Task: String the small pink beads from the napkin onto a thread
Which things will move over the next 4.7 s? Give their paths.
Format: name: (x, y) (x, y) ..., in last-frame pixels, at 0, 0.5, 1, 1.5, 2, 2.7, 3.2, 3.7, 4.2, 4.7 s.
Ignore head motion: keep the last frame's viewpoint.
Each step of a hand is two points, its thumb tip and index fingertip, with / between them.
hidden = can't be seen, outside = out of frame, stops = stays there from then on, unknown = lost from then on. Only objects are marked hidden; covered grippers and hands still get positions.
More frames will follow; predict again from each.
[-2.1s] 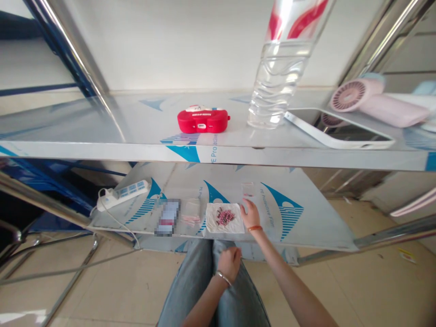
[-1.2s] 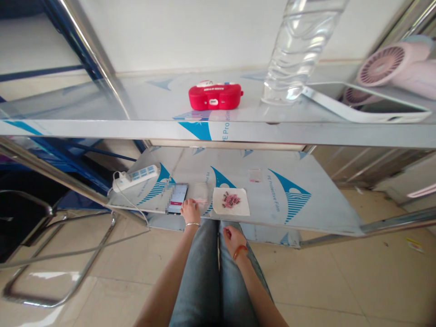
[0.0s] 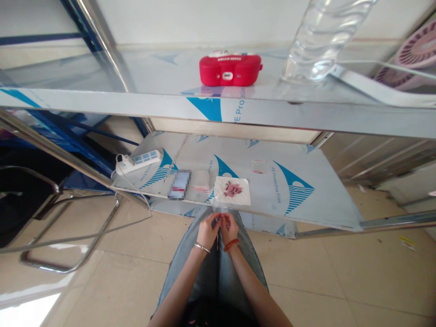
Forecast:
left hand: (219, 221)/(222, 215) (223, 221)/(226, 220) (222, 218)/(223, 222) (221, 216)/(220, 219) (219, 215)/(217, 218) (219, 215)/(218, 219) (221, 214)/(221, 217) (225, 215)/(224, 218) (219, 213)/(222, 206) (220, 217)/(228, 204)
right hand: (224, 216)/(219, 216) (228, 217)/(225, 224) (225, 217)/(223, 224) (224, 217)/(222, 223) (223, 217)/(221, 222) (224, 217)/(223, 217) (224, 218)/(222, 215) (225, 216)/(219, 213) (222, 213)/(223, 202) (224, 215)/(221, 215)

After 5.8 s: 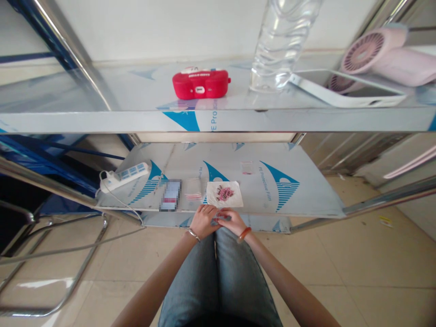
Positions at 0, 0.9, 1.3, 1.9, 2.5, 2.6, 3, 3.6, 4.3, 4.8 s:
small clear zip bag: (215, 219) (207, 205) (207, 210) (210, 204) (209, 206) (209, 205) (210, 200) (211, 201) (210, 199) (209, 203)
left hand: (220, 224)/(221, 214) (212, 202)/(207, 193) (212, 202)/(208, 198) (217, 205)/(213, 194) (216, 198)/(217, 197) (218, 200)/(217, 198) (217, 205)/(218, 199) (220, 204)/(217, 202) (215, 201)/(213, 193) (214, 202)/(211, 193)
right hand: (217, 221)/(216, 217) (226, 201)/(226, 201) (223, 202)/(225, 202) (221, 188)/(222, 189) (216, 199)/(212, 199) (216, 199)/(213, 200) (219, 196)/(216, 200) (217, 199)/(217, 202) (225, 192)/(226, 193) (224, 198)/(225, 199)

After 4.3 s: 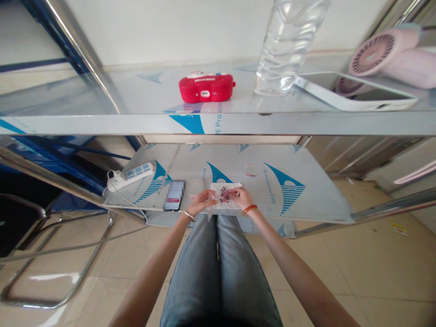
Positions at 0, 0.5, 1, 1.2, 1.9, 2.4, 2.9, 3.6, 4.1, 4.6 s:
right hand: (229, 194)/(229, 195) (228, 200)/(228, 201) (221, 185)/(222, 186) (222, 187)/(220, 188) (224, 203)/(224, 203) (226, 192)/(225, 193) (225, 187)/(224, 188) (223, 202)/(223, 204) (217, 190)/(217, 191) (223, 203)/(225, 203)

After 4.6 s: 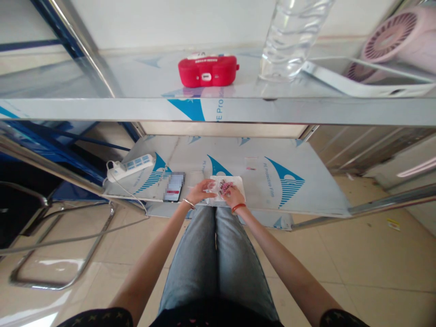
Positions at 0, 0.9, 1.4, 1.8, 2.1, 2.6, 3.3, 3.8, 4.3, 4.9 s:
small clear zip bag: (213, 191) (211, 192) (210, 192) (209, 193) (211, 192) (214, 200) (221, 195) (218, 192) (221, 196) (226, 201)
left hand: (216, 197)/(215, 183) (215, 197)/(213, 184) (213, 198)/(210, 185) (213, 199)/(212, 186) (216, 198)/(214, 184) (214, 193)/(219, 189) (221, 186)/(215, 187) (212, 181)/(210, 185) (223, 181)/(221, 183) (227, 188)/(225, 193)
right hand: (223, 195)/(225, 195) (222, 181)/(221, 181) (221, 195)/(219, 190) (219, 184)/(220, 181) (216, 183)/(216, 178) (215, 187)/(213, 187) (228, 185)/(228, 187) (222, 181)/(224, 183) (223, 182)/(224, 187) (225, 190)/(226, 196)

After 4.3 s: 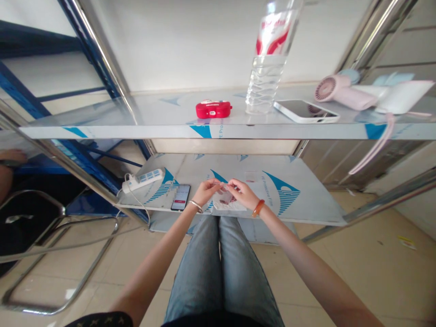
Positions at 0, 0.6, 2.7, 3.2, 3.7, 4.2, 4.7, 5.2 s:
small clear zip bag: (224, 194) (229, 200) (254, 198) (251, 176) stops
small clear zip bag: hidden hidden (201, 192) (201, 192) (201, 192) (201, 192) (201, 195) (210, 191)
left hand: (225, 184)/(223, 187) (229, 192)/(227, 198) (248, 198)/(249, 196) (251, 173)/(249, 171) (222, 177)/(224, 175) (199, 199)/(194, 196) (195, 197)/(196, 194) (209, 194)/(209, 197)
right hand: (225, 186)/(226, 191) (227, 193)/(228, 200) (254, 195)/(255, 198) unknown

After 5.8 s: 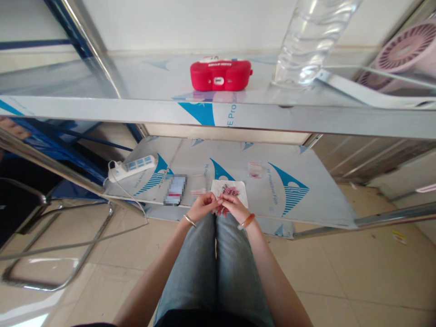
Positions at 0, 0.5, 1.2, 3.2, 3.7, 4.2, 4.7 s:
small clear zip bag: (217, 194) (218, 196) (223, 200) (213, 204) (215, 200) stops
left hand: (223, 202)/(215, 206) (219, 201)/(218, 207) (222, 204)/(220, 208) (218, 206)/(213, 196) (222, 203)/(220, 193) stops
right hand: (217, 201)/(218, 205) (220, 202)/(221, 208) (227, 204)/(226, 204) (226, 197)/(225, 199) (221, 188)/(223, 190) (227, 201)/(226, 201) (221, 188)/(223, 190)

